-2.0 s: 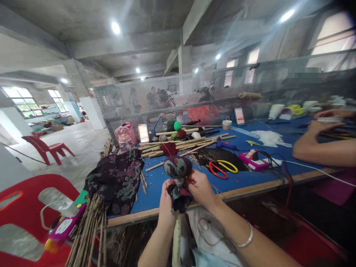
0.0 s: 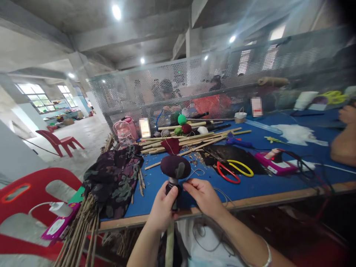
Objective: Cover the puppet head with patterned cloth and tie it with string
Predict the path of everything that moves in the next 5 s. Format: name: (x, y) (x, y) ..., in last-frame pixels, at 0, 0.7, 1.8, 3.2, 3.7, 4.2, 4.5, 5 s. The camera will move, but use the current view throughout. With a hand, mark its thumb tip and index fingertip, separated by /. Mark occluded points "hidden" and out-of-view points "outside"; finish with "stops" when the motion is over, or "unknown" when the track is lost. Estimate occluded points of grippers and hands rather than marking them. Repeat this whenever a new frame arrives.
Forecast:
cloth-covered puppet head on bamboo stick: (173, 188) (181, 194) (178, 187) (173, 152) (173, 154) (176, 154) (174, 156) (175, 158)
thin grey string: (214, 204) (206, 215) (206, 217) (190, 176) (194, 179) (194, 179) (196, 183) (196, 182)
left hand: (177, 185)/(177, 188) (172, 183)/(190, 198) (187, 187)/(183, 190) (179, 153)/(175, 154) (176, 156)/(176, 162) (172, 135)/(169, 135) (175, 128)/(178, 128) (176, 139)/(183, 137)
right hand: (183, 184)/(183, 194) (189, 188)/(183, 185) (182, 178)/(187, 180) (177, 146)/(177, 149) (175, 149)/(176, 153) (176, 148)/(179, 152) (174, 152)/(175, 154) (177, 155)/(176, 157)

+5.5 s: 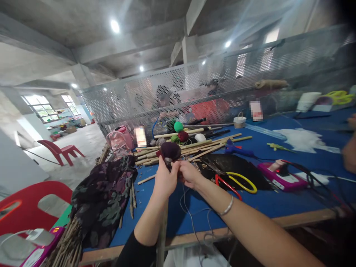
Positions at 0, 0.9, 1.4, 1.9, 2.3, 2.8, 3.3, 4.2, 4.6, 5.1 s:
cloth-covered puppet head on bamboo stick: (169, 171) (164, 175) (168, 181) (170, 178) (164, 181) (165, 184) (168, 177) (163, 181) (163, 181) (167, 181)
left hand: (177, 161)/(168, 157) (170, 168)/(168, 172) (175, 182)/(172, 184) unknown
right hand: (169, 164)/(175, 168) (168, 167)/(170, 168) (170, 171)/(172, 165) (169, 172)/(170, 159) (168, 172)/(171, 168) (167, 173)/(169, 175) (168, 168)/(170, 169) (167, 172)/(171, 173) (165, 173)/(169, 171) (168, 173)/(170, 166)

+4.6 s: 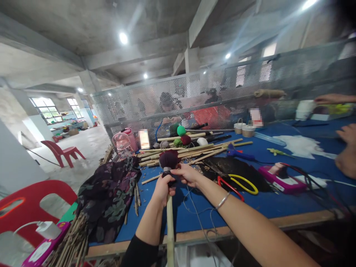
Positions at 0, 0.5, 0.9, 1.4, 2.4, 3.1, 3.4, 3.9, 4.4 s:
thin grey string: (192, 204) (195, 203) (195, 205) (195, 201) (195, 201) (198, 202) stops
left hand: (175, 177)/(171, 177) (175, 180)/(176, 177) (176, 179)/(177, 177) (175, 167)/(169, 169) (171, 169)/(173, 175) (182, 178)/(176, 171) (179, 178)/(176, 176) (179, 185)/(178, 186) (175, 163)/(176, 169)
right hand: (170, 172)/(174, 170) (173, 171)/(175, 165) (173, 171)/(175, 165) (172, 171)/(172, 162) (174, 172)/(173, 161) (174, 171)/(175, 159) (174, 170)/(174, 157) (175, 174)/(173, 164) (174, 172)/(171, 161)

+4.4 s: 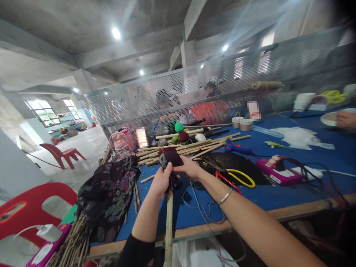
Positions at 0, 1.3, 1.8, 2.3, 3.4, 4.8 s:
cloth-covered puppet head on bamboo stick: (171, 177) (177, 206) (181, 220) (197, 222) (182, 217) (182, 222)
thin grey string: (196, 200) (204, 208) (220, 224) (177, 197) (209, 211) hidden
left hand: (172, 161)/(174, 167) (172, 192)/(183, 201) (180, 196)/(184, 194) (198, 211)/(206, 216) (176, 205)/(186, 215) (181, 204)/(189, 205)
right hand: (172, 170)/(169, 159) (179, 187)/(179, 182) (179, 204)/(177, 200) (173, 182)/(163, 180) (182, 187)/(194, 187) (179, 201)/(181, 202)

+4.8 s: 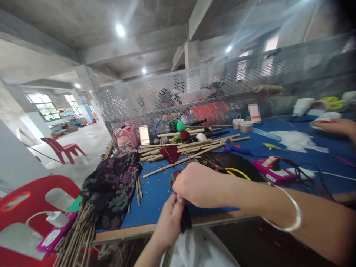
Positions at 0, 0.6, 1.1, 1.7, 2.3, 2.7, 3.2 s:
cloth-covered puppet head on bamboo stick: (184, 211) (176, 210) (171, 202) (198, 234) (164, 195) (166, 193) (169, 193)
thin grey string: hidden (200, 207) (172, 190) (177, 197) (182, 197) (185, 200) (189, 205)
left hand: (183, 195)/(190, 197) (172, 201)/(182, 210) (172, 192)/(177, 195) (198, 222)/(206, 234) (169, 188)/(170, 186) (173, 189)/(169, 186) (168, 193)/(171, 200)
right hand: (181, 192)/(183, 194) (179, 195)/(184, 198) (179, 193)/(179, 191) (185, 200)/(193, 198) (187, 190)/(205, 197) (179, 179)/(193, 182) (175, 186)/(174, 184)

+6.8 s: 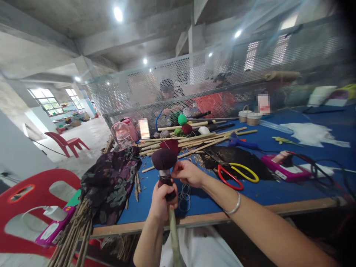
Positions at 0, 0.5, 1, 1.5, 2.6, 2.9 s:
cloth-covered puppet head on bamboo stick: (166, 184) (166, 182) (165, 184) (179, 187) (168, 180) (175, 185)
left hand: (173, 187)/(171, 182) (170, 187)/(170, 182) (169, 187)/(170, 183) (179, 188)/(184, 188) (165, 174)/(168, 179) (172, 178)/(180, 189)
right hand: (172, 175)/(176, 174) (173, 174)/(176, 173) (170, 176)/(173, 175) (187, 183)/(176, 175) (173, 175)/(177, 173) (181, 181)/(176, 176)

